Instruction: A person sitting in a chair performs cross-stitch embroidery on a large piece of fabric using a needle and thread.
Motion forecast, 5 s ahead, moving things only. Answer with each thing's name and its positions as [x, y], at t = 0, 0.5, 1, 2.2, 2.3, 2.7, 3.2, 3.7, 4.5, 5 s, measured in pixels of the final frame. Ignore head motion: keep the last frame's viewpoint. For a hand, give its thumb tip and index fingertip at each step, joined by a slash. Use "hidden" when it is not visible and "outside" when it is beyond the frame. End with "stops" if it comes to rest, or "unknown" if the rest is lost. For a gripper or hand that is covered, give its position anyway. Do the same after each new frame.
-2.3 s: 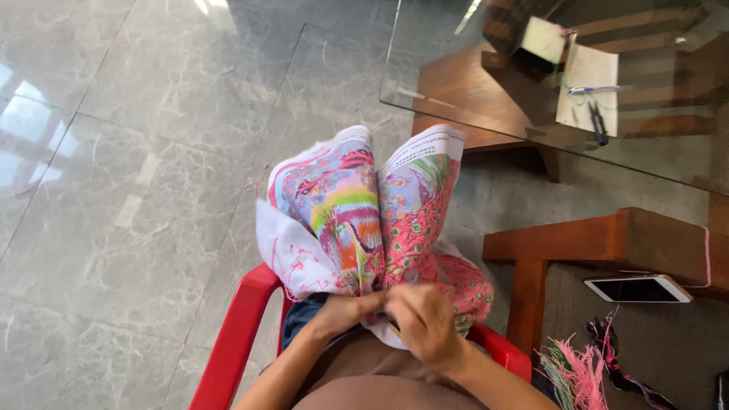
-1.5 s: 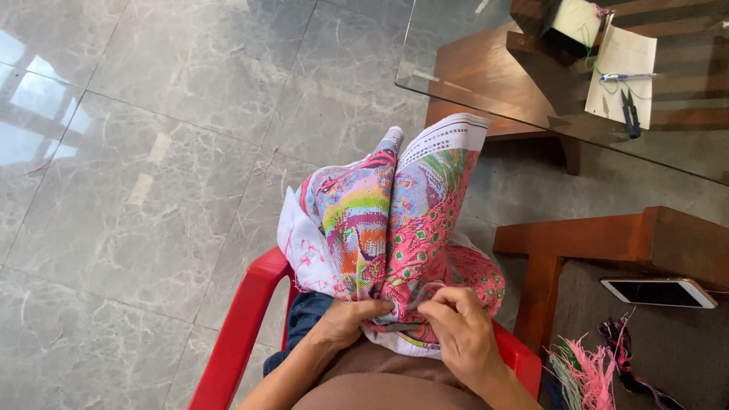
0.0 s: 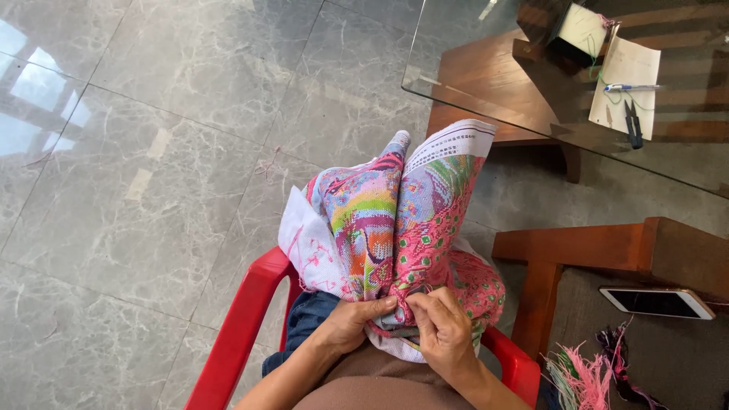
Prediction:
needle with pink thread: [407, 300] [405, 299] [415, 295] [420, 296] [420, 296] [418, 297] [422, 298] [438, 273] [415, 303] [416, 297]
left hand: [395, 300]/[401, 284] [397, 301]/[401, 287] [417, 317]/[414, 302] [406, 305]/[412, 285] [406, 305]/[411, 288] [404, 306]/[412, 291] [406, 303]/[414, 279] [405, 304]/[408, 274] [407, 305]/[411, 284] [410, 303]/[410, 290]
right hand: [413, 305]/[410, 298] [410, 304]/[407, 297] [418, 305]/[410, 301] [429, 310]/[423, 297] [430, 309]/[422, 298] [433, 307]/[420, 301] [434, 305]/[423, 302] [457, 278]/[450, 274] [426, 307]/[418, 304] [435, 312]/[426, 319]

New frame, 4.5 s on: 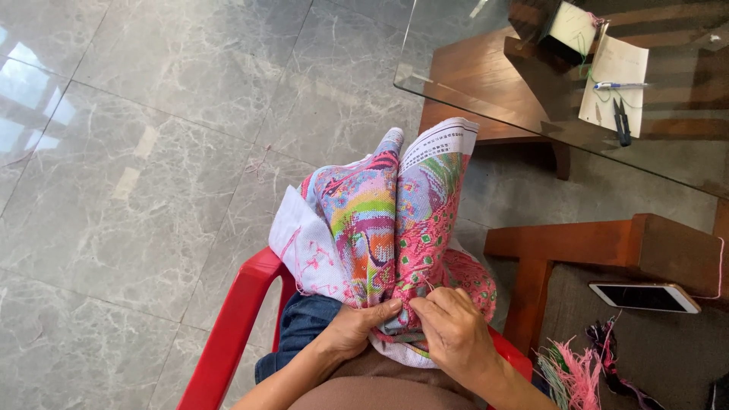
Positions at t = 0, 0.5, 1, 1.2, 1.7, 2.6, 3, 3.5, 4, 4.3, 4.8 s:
needle with pink thread: [409, 301] [409, 295] [411, 294] [411, 293] [408, 292] [414, 292] [406, 297] [394, 356] [421, 306] stops
left hand: [401, 303]/[404, 281] [404, 301]/[404, 288] [403, 301]/[405, 280] [405, 300]/[408, 281] [402, 301]/[405, 270] [410, 312]/[412, 276] [411, 315]/[409, 301] [407, 321]/[412, 287] [408, 319]/[413, 295] [407, 319]/[411, 293] [408, 320]/[407, 296]
right hand: [419, 305]/[412, 302] [428, 310]/[420, 316] [433, 302]/[420, 308] [431, 304]/[423, 314] [421, 294]/[413, 298] [420, 301]/[416, 290] [408, 315]/[404, 308] outside/[383, 409] [427, 318]/[425, 307] [424, 315]/[423, 305] [431, 314]/[423, 308]

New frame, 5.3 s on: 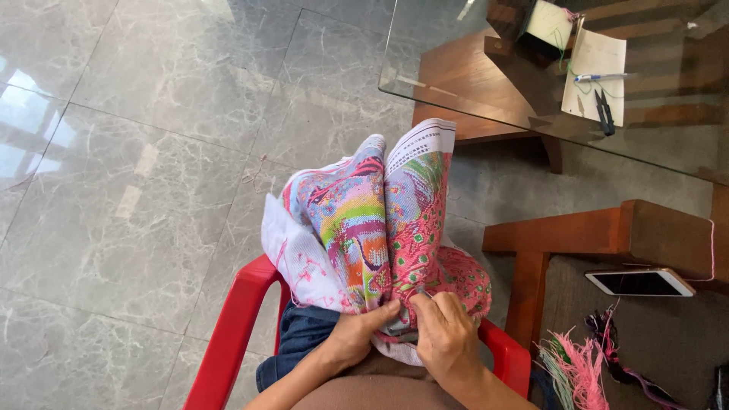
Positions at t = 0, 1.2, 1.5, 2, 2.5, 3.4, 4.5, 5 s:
right hand: [419, 302]/[416, 299] [411, 301]/[410, 296] [420, 304]/[409, 289] [426, 306]/[425, 297] [414, 302]/[416, 300] [422, 264]/[418, 272] [416, 303]/[409, 297] [427, 308]/[418, 317]

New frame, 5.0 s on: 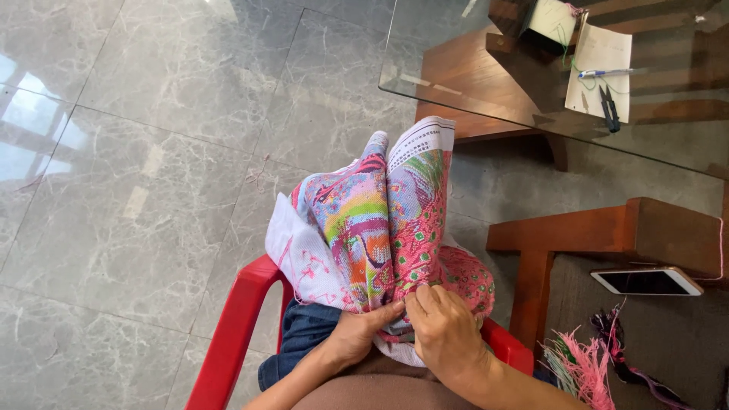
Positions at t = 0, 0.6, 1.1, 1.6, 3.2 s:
needle with pink thread: [407, 294] [405, 292] [415, 289] [386, 325] [418, 300]
left hand: [404, 303]/[404, 283] [401, 300]/[403, 279] [408, 308]/[411, 283] [403, 316]/[401, 310] [411, 321]/[414, 298]
right hand: [428, 308]/[419, 317] [412, 295]/[409, 296] [418, 303]/[416, 289] [400, 347]/[395, 338] [432, 309]/[423, 307]

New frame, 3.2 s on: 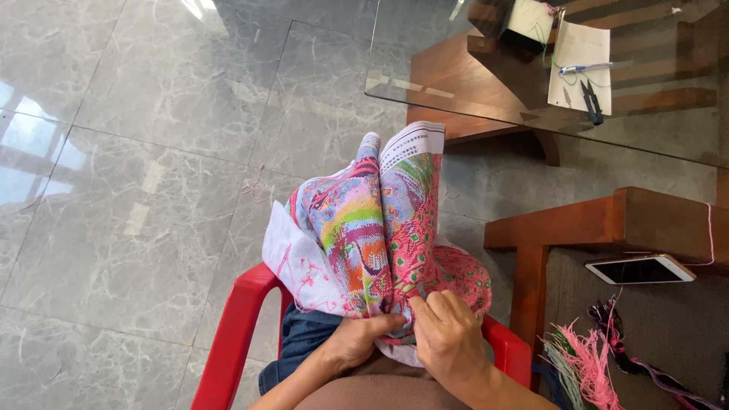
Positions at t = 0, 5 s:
colorful cross-stitch fabric: [379, 244] [393, 260]

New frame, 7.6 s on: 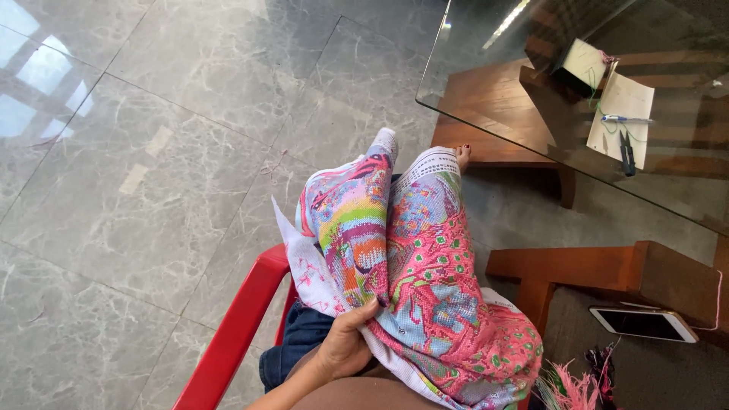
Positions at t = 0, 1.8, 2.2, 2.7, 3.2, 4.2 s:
colorful cross-stitch fabric: [396, 271] [437, 231] [463, 212] [424, 203] stops
needle with pink thread: hidden hidden [498, 252] [463, 255] [460, 264] [455, 263]
left hand: [378, 301]/[387, 287] [441, 275]/[444, 269] [447, 220]/[458, 235] [442, 258]/[446, 251] [445, 263]/[442, 244] [440, 265]/[438, 247]

